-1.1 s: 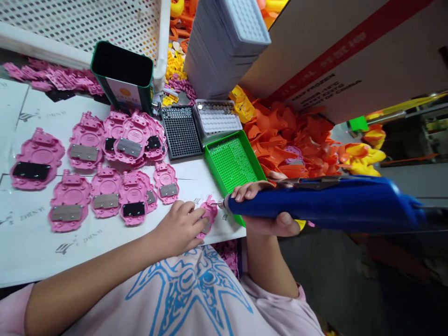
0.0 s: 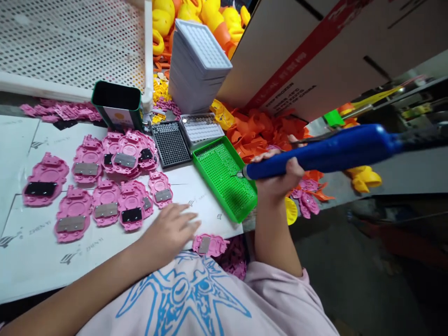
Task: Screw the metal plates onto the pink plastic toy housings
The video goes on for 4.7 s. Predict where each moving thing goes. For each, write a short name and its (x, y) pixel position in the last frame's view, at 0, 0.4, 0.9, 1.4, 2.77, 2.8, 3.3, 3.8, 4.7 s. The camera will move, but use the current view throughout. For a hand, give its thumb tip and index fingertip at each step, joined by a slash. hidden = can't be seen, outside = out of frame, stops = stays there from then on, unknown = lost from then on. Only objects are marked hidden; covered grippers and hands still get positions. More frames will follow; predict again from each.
blue electric screwdriver: (318, 154) (295, 147) (294, 148) (318, 149) (295, 223) (294, 226) (317, 154) (296, 142) (328, 148)
pink housing with black plate: (131, 206) (131, 199) (199, 214) (204, 210) stops
left hand: (188, 232)/(198, 224) (142, 219)/(143, 207) (188, 229)/(202, 227) (197, 225)/(206, 222) (200, 222)/(207, 217) (200, 223)/(207, 217) (197, 220)/(204, 218) stops
right hand: (293, 159)/(285, 149) (278, 149)/(275, 148) (277, 150)/(270, 151) (297, 156)/(284, 146) unknown

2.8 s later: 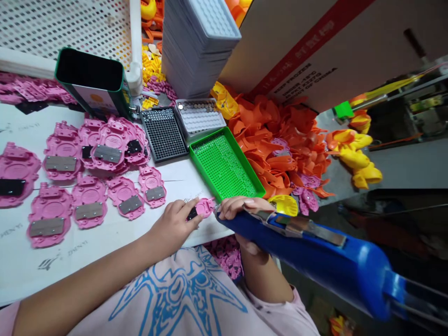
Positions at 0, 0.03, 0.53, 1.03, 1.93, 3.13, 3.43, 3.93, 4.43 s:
blue electric screwdriver: (310, 246) (309, 249) (340, 156) (312, 139) (355, 150) (314, 204) (310, 204) (311, 222) (301, 211)

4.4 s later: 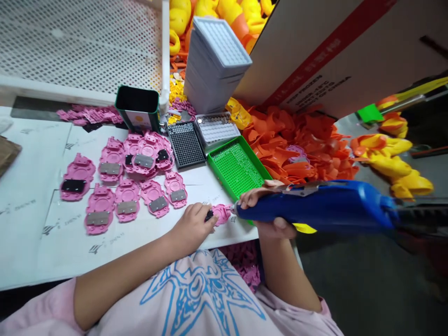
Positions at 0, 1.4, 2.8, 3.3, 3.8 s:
blue electric screwdriver: (315, 206) (327, 148) (319, 205) (359, 177) (321, 142)
pink housing with gray plate: (144, 156) (207, 201) (218, 213) stops
left hand: (211, 227)/(216, 219) (202, 209)/(204, 198) (212, 225)/(215, 215) (211, 228)/(216, 216) (211, 230)/(215, 216)
right hand: (282, 225)/(267, 190) (303, 151)/(298, 150) (282, 216)/(273, 187) (322, 188)/(301, 169) (299, 143)/(291, 145)

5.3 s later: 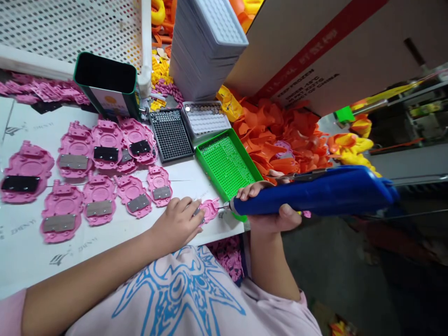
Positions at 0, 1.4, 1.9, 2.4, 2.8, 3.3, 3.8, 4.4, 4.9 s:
blue electric screwdriver: (311, 194) (316, 223) (313, 215) (329, 150) (305, 132) (302, 129) (335, 131) (289, 174) (277, 183)
pink housing with gray plate: (159, 187) (159, 187) (159, 187) (156, 179) (167, 194) (189, 204) stops
pink housing with gray plate: (134, 196) (134, 196) (134, 196) (127, 191) (132, 191) (162, 191) stops
left hand: (200, 226)/(202, 214) (202, 227)/(204, 214) (201, 231)/(203, 216) (178, 211)/(179, 193) (168, 214)/(172, 200) (188, 223)/(194, 212) (191, 225)/(194, 209) stops
right hand: (285, 207)/(280, 185) (266, 232)/(261, 193) (281, 228)/(265, 198) (310, 151)/(301, 141) (288, 132)/(276, 137) (282, 128)/(271, 134) (316, 135)/(292, 133) (259, 188)/(240, 173) (234, 204)/(229, 168)

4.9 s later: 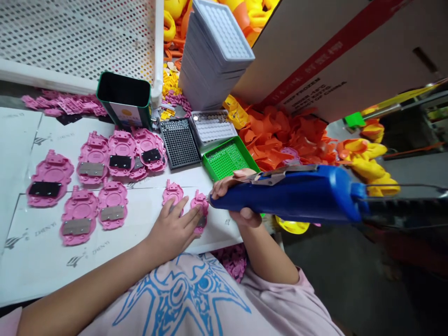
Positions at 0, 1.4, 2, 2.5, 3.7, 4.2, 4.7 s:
blue electric screwdriver: (287, 194) (316, 141) (362, 155) (286, 180) (366, 159) (314, 135) (314, 136)
pink housing with gray plate: (199, 212) (199, 210) (199, 210) (199, 211) (225, 238) hidden hidden
pink housing with gray plate: (173, 197) (174, 196) (174, 196) (174, 197) (172, 202) (173, 195) (196, 201)
left hand: (200, 229)/(203, 212) (200, 228)/(204, 214) (199, 230)/(203, 215) (200, 229)/(203, 215) (209, 248)/(220, 243) (181, 214)/(179, 198) (185, 216)/(198, 212)
right hand: (244, 213)/(239, 177) (300, 142)/(288, 141) (338, 157)/(308, 147) (260, 193)/(240, 177) (337, 162)/(318, 150) (295, 138)/(283, 142) (297, 137)/(286, 142)

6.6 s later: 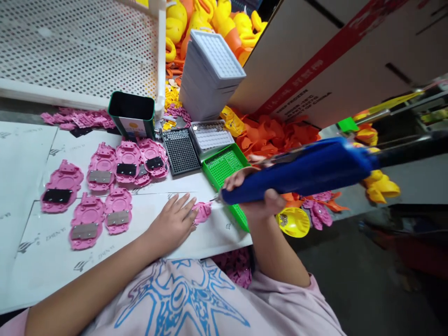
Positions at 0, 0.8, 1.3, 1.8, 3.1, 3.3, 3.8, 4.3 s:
blue electric screwdriver: (298, 174) (308, 139) (302, 138) (310, 136) (292, 204) (302, 236) (311, 227) (343, 166)
pink housing with gray plate: (200, 213) (204, 219) (203, 219) (203, 219) (204, 219) (206, 218) (207, 226) hidden
left hand: (194, 223)/(198, 212) (198, 230)/(202, 211) (198, 228)/(201, 211) (199, 232)/(201, 211) (200, 226)/(202, 208) (199, 226)/(201, 209) (203, 238)/(205, 215) (172, 180)/(172, 166)
right hand: (271, 190)/(252, 171) (286, 142)/(279, 147) (282, 140)/(274, 146) (291, 138)/(282, 142) (268, 221)/(255, 194) (257, 245)/(250, 209) (285, 242)/(266, 207) (317, 167)/(305, 161)

